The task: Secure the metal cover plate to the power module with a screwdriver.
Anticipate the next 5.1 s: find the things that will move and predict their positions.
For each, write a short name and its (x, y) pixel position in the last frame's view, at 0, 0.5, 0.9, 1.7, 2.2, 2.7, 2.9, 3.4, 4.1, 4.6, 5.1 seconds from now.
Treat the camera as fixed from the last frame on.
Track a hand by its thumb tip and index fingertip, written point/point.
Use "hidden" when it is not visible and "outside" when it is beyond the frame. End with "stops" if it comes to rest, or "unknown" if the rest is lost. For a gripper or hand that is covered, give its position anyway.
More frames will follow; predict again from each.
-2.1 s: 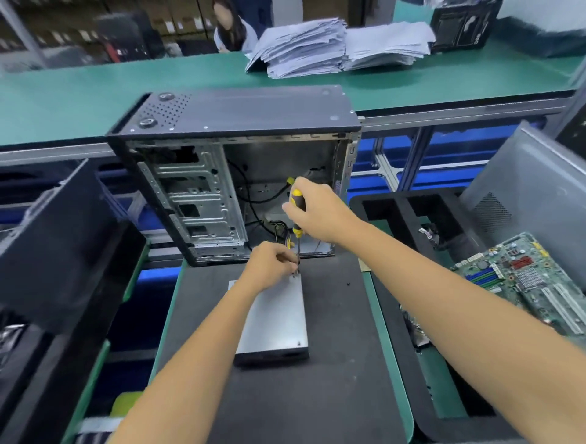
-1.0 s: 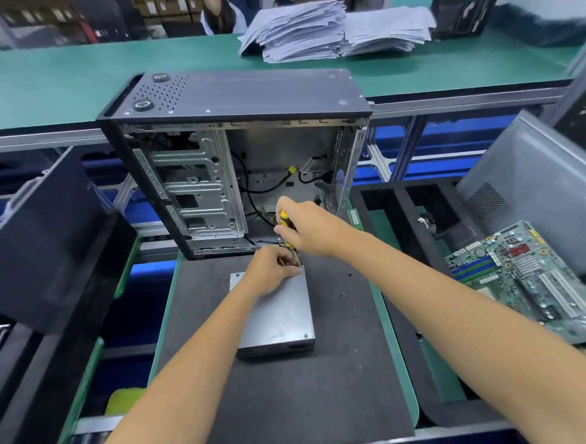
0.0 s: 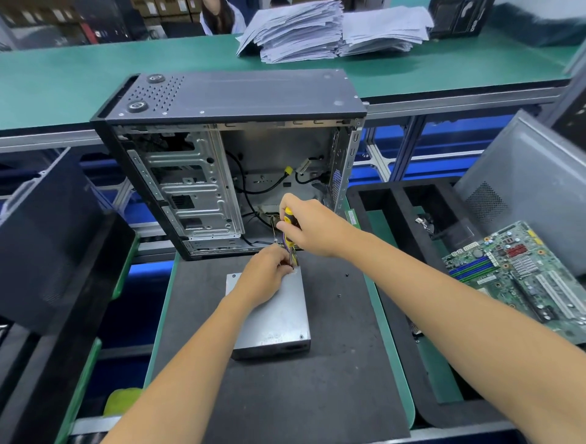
yellow and black screwdriver: (291, 235) (287, 243) (285, 242) (286, 247) stops
right hand: (279, 221)/(286, 219) (274, 237)/(280, 231) (269, 239)/(282, 230) (272, 228)/(290, 227) (288, 231)/(287, 229) (271, 222)/(286, 223) (281, 235)/(282, 232) (275, 221)/(285, 223) (277, 224)/(288, 228) (278, 230)/(287, 226) (285, 234)/(289, 231)

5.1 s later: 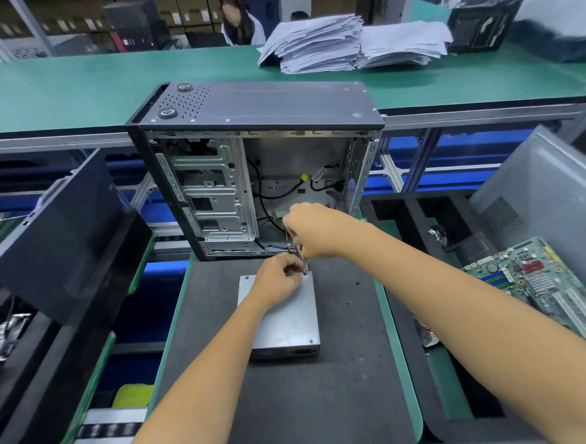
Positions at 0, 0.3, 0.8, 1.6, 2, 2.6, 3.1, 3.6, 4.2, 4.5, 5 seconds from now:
yellow and black screwdriver: (301, 251) (302, 251) (300, 249) (381, 246) (363, 236) (232, 276) (221, 317) (222, 323) (224, 326) (224, 321) (228, 318)
small screw: hidden hidden hidden hidden (364, 271) (244, 309) hidden hidden hidden hidden hidden
left hand: (295, 277)/(306, 271) (301, 276)/(307, 272) (297, 273)/(305, 273) (357, 279)/(359, 277) (352, 261)/(359, 267) (249, 312)/(244, 316) (244, 349)/(238, 349) (239, 345)/(238, 345) (239, 344)/(238, 346) (233, 342)/(235, 344) (236, 342)/(242, 344)
right hand: (299, 239)/(304, 236) (305, 243)/(299, 239) (296, 235)/(299, 232) (370, 233)/(382, 235) (353, 222)/(367, 223) (221, 260)/(232, 260) (206, 306)/(216, 303) (209, 313)/(215, 310) (212, 318)/(216, 315) (214, 311)/(218, 308) (216, 308)/(222, 307)

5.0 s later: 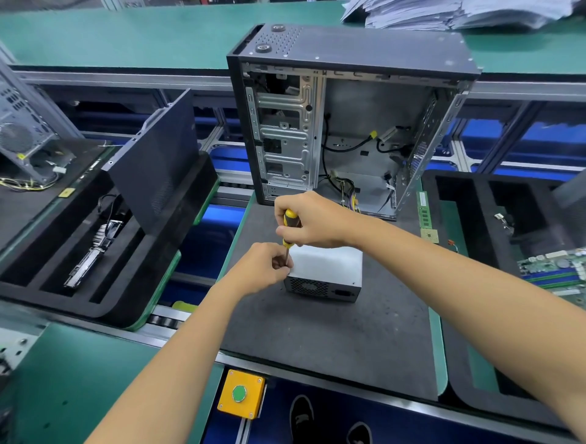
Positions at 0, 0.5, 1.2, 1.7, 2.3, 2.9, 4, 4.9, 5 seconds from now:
yellow and black screwdriver: (289, 237) (291, 240) (291, 242) (286, 243) (284, 249) stops
right hand: (281, 226)/(285, 226) (281, 230)/(286, 229) (282, 231)/(288, 231) (276, 231)/(282, 230) (262, 243)/(281, 231) (277, 242)/(280, 233) (277, 241)/(276, 235) (271, 235)/(278, 228) (283, 243)/(276, 235)

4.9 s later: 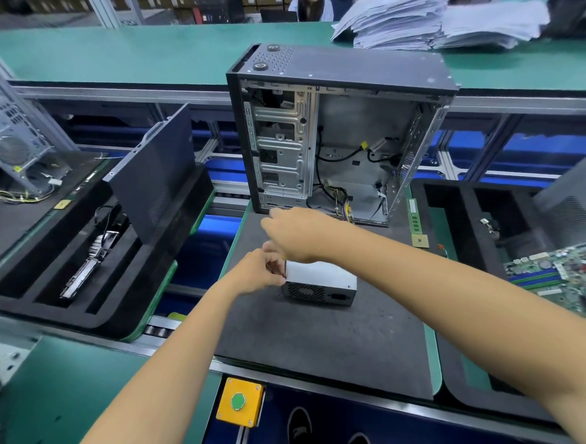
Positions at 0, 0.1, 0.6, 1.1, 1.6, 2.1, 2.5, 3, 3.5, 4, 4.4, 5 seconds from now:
yellow and black screwdriver: (282, 255) (281, 254) (284, 253) (279, 251) (280, 256) (281, 258) (280, 254) (325, 221) (407, 232) (391, 204) (345, 189) (348, 223)
small screw: hidden hidden hidden hidden hidden hidden hidden hidden hidden (392, 240) (337, 232) (349, 266)
left hand: (282, 280)/(281, 277) (281, 281)/(280, 276) (279, 281)/(279, 278) (277, 281)/(279, 278) (279, 282)/(281, 276) (276, 281)/(280, 276) (278, 281)/(281, 276) (322, 244)/(331, 240) (390, 265)/(388, 262) (377, 226)/(383, 225) (329, 228)/(333, 231) (343, 266)/(343, 267)
right hand: (270, 241)/(275, 234) (281, 248)/(274, 240) (267, 232)/(279, 230) (278, 245)/(276, 242) (263, 236)/(268, 239) (273, 246)/(274, 237) (282, 251)/(278, 242) (302, 192)/(324, 197) (398, 213)/(408, 211) (383, 182)/(393, 179) (336, 163)/(348, 164) (336, 200)/(345, 198)

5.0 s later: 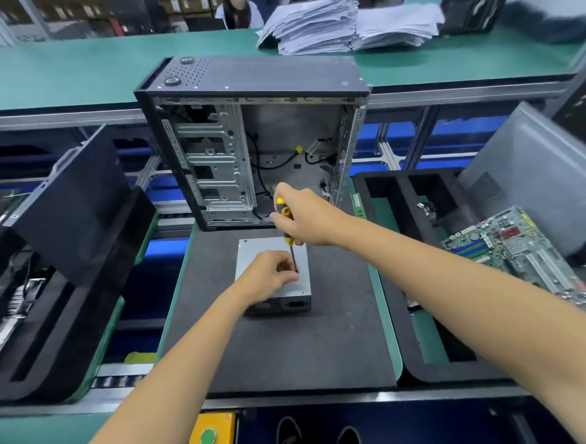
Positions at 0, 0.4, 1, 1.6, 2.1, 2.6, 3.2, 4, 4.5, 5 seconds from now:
yellow and black screwdriver: (287, 232) (291, 250) (297, 258) (295, 253) (297, 252) (298, 255) (303, 260) (300, 270) (299, 268) (295, 269)
small screw: (298, 274) hidden hidden (297, 285) (298, 285) (301, 288) hidden hidden hidden hidden
left hand: (294, 273)/(294, 275) (301, 290)/(300, 290) (304, 292)/(304, 291) (297, 285)/(301, 285) (299, 287)/(302, 286) (297, 290)/(303, 287) (302, 290)/(307, 288) (300, 294)/(300, 289) stops
right hand: (272, 211)/(281, 208) (275, 233)/(284, 230) (285, 248)/(291, 242) (285, 243)/(291, 236) (286, 241)/(292, 235) (287, 245)/(292, 239) (293, 257)/(299, 251) (276, 244)/(296, 242) (298, 260)/(293, 252) (295, 254)/(297, 250)

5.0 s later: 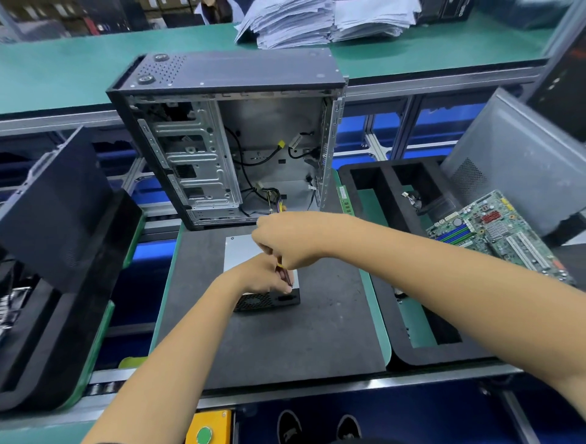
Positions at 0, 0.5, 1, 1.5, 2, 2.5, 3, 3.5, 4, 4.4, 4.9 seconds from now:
yellow and black screwdriver: (280, 264) (284, 265) (281, 271) (283, 264) (283, 263) (287, 262) (282, 262) (284, 263) (282, 251) (314, 242) (315, 264)
left hand: (286, 290)/(288, 284) (287, 290)/(288, 284) (286, 287)/(291, 283) (284, 288)/(284, 284) (286, 288)/(288, 284) (286, 289)/(290, 284) (285, 289)/(290, 284) (285, 289)/(289, 286) (295, 282)/(289, 284) (314, 249)/(308, 245) (308, 258)/(309, 254)
right hand: (279, 249)/(281, 245) (265, 242)/(284, 240) (277, 254)/(275, 244) (287, 249)/(282, 246) (270, 243)/(278, 239) (266, 240)/(290, 238) (287, 257)/(278, 246) (290, 251)/(286, 249) (273, 236)/(277, 232) (307, 226)/(320, 222) (315, 244)/(318, 249)

